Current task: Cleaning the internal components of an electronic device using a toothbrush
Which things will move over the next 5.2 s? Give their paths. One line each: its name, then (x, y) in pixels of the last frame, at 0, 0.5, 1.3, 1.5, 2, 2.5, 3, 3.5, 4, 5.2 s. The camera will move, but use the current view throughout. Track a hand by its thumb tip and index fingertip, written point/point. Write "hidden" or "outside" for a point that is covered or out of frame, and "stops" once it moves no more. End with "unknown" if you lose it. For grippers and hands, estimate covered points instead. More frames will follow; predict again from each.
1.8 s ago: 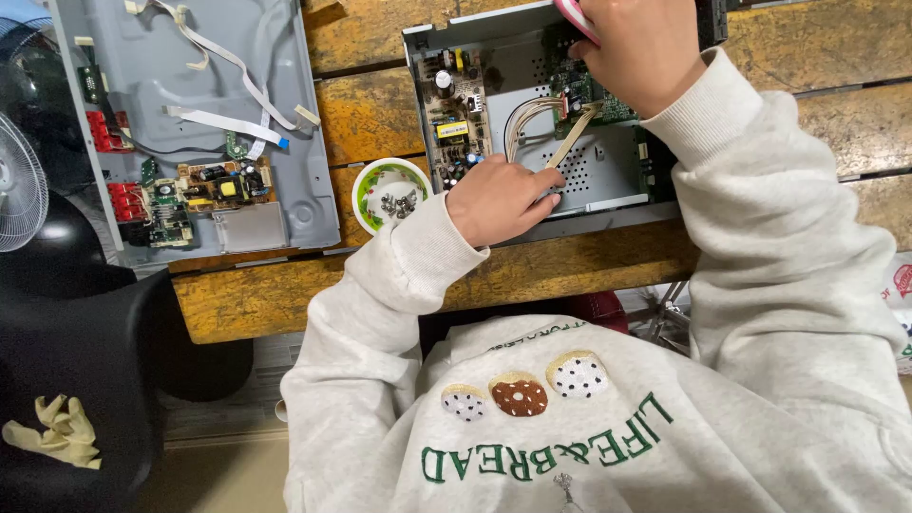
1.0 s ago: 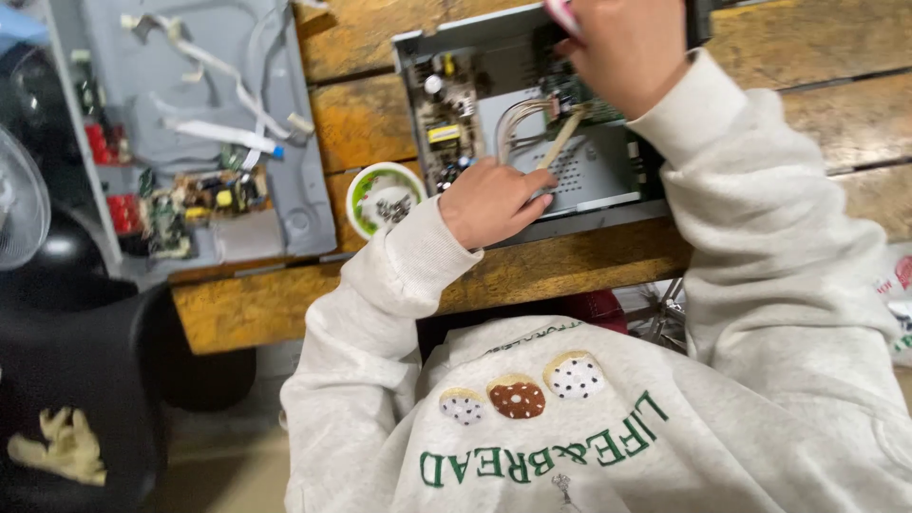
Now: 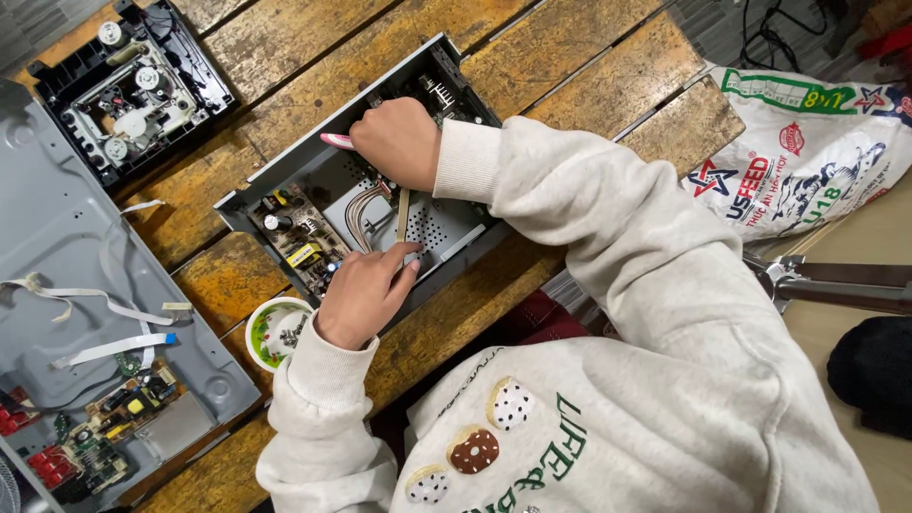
pink toothbrush: (341, 141) (339, 145) (338, 145) (338, 144) (349, 134) (352, 125) (363, 145) (361, 140) (363, 134) (368, 130)
right hand: (363, 141)/(381, 148) (369, 139)/(356, 131) (367, 142)/(362, 133) (366, 140)/(367, 137) (373, 137)/(382, 139) (364, 122)/(382, 123) (383, 141)/(386, 141) (383, 137)/(389, 138) (393, 135)/(390, 134) (395, 135)/(390, 132)

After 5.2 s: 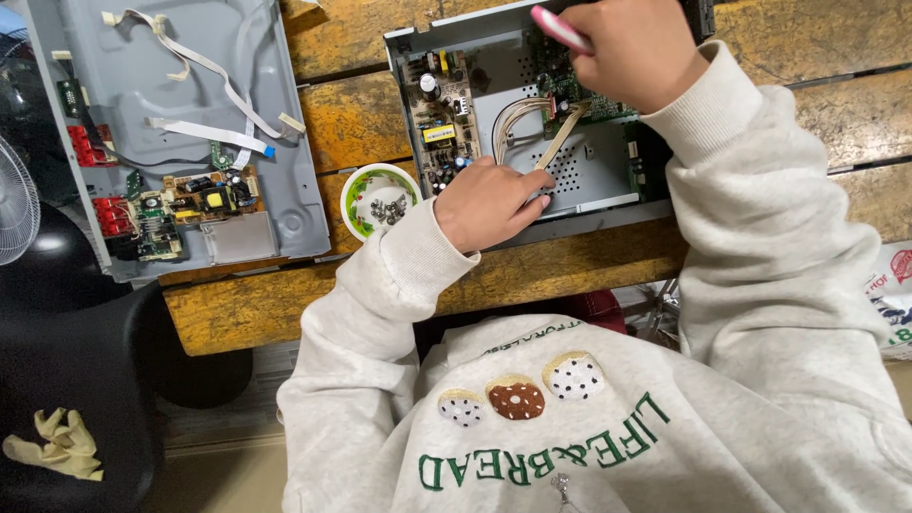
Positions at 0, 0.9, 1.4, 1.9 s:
pink toothbrush: (566, 33) (566, 36) (566, 49) (573, 53)
right hand: (590, 53)/(587, 47) (598, 49)/(602, 55) (598, 65)/(595, 65) (605, 71)/(602, 69)

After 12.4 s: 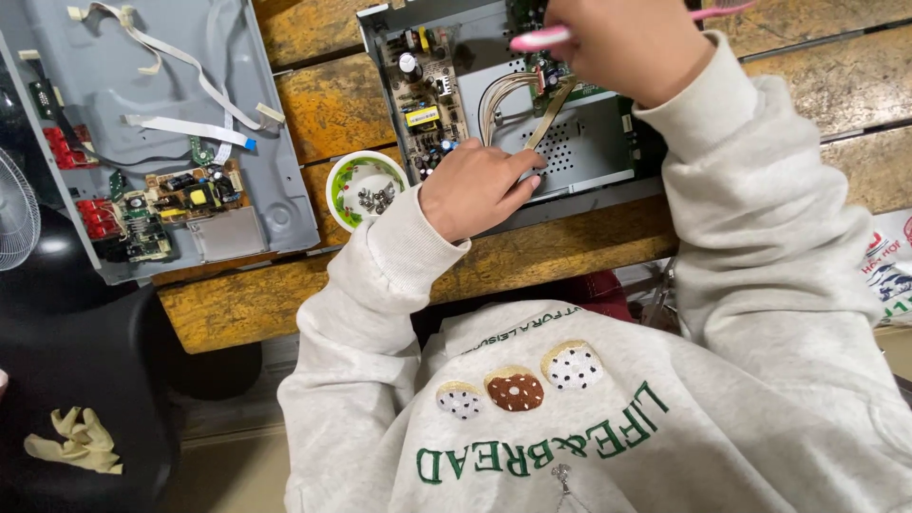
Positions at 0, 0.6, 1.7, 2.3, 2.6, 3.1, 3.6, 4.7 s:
pink toothbrush: (561, 36) (552, 51) (554, 23) (545, 35) (543, 38) (562, 34) (559, 38) (571, 29)
right hand: (547, 33)/(581, 35) (569, 38)/(577, 37) (572, 10)/(573, 28) (575, 21)/(572, 32) (581, 25)/(570, 34) (589, 23)/(593, 37) (561, 40)/(589, 46) (558, 29)/(598, 27)

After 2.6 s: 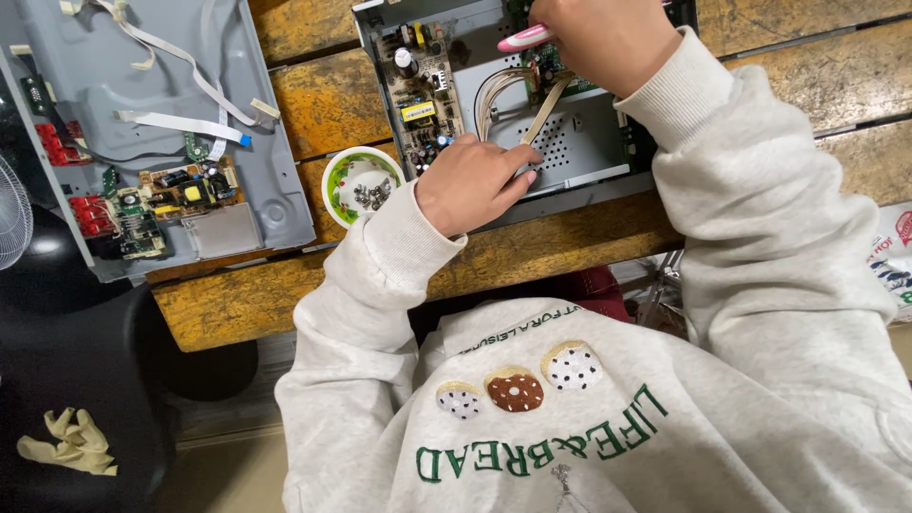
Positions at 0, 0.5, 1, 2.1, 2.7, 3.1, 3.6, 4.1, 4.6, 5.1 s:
pink toothbrush: (539, 36) (558, 32) (555, 35) (566, 26) (563, 58) (563, 56) (575, 38) (570, 42) (566, 58) (571, 56)
right hand: (577, 22)/(566, 31) (584, 20)/(588, 34) (556, 38)/(585, 43) (553, 26)/(593, 25) (573, 59)/(580, 71) (578, 68)/(552, 76) (581, 48)/(584, 49) (568, 52)/(584, 51) (576, 62)/(594, 63) (571, 65)/(606, 69)

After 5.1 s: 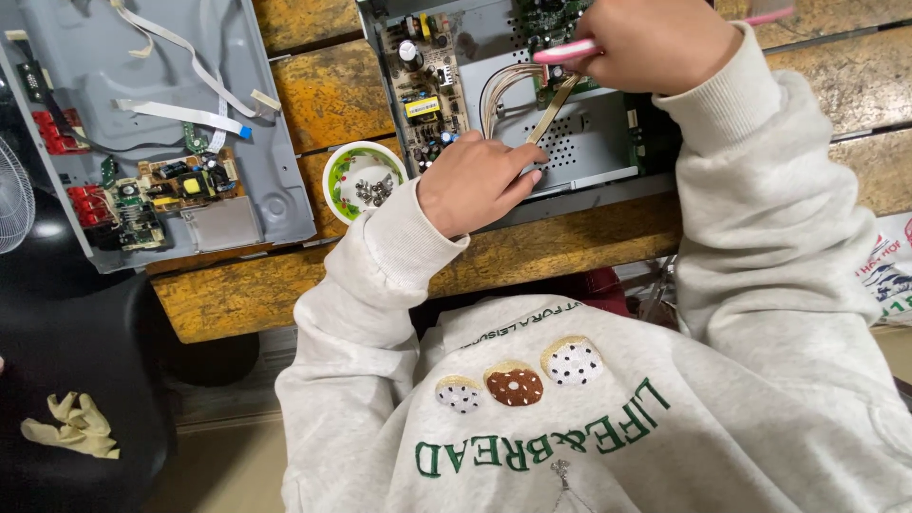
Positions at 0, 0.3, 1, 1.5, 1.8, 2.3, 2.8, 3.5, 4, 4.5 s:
pink toothbrush: (583, 48) (574, 48) (576, 49) (571, 43) (571, 39) (564, 45) (581, 46) (569, 54) (565, 45) (556, 33)
right hand: (583, 58)/(618, 63) (588, 47)/(604, 54) (575, 51)/(606, 54) (568, 52)/(574, 59) (573, 56)/(591, 60) (587, 53)/(586, 52) (593, 52)/(562, 57) (584, 48)/(595, 51) (574, 39)/(548, 42) (540, 37)/(551, 38)

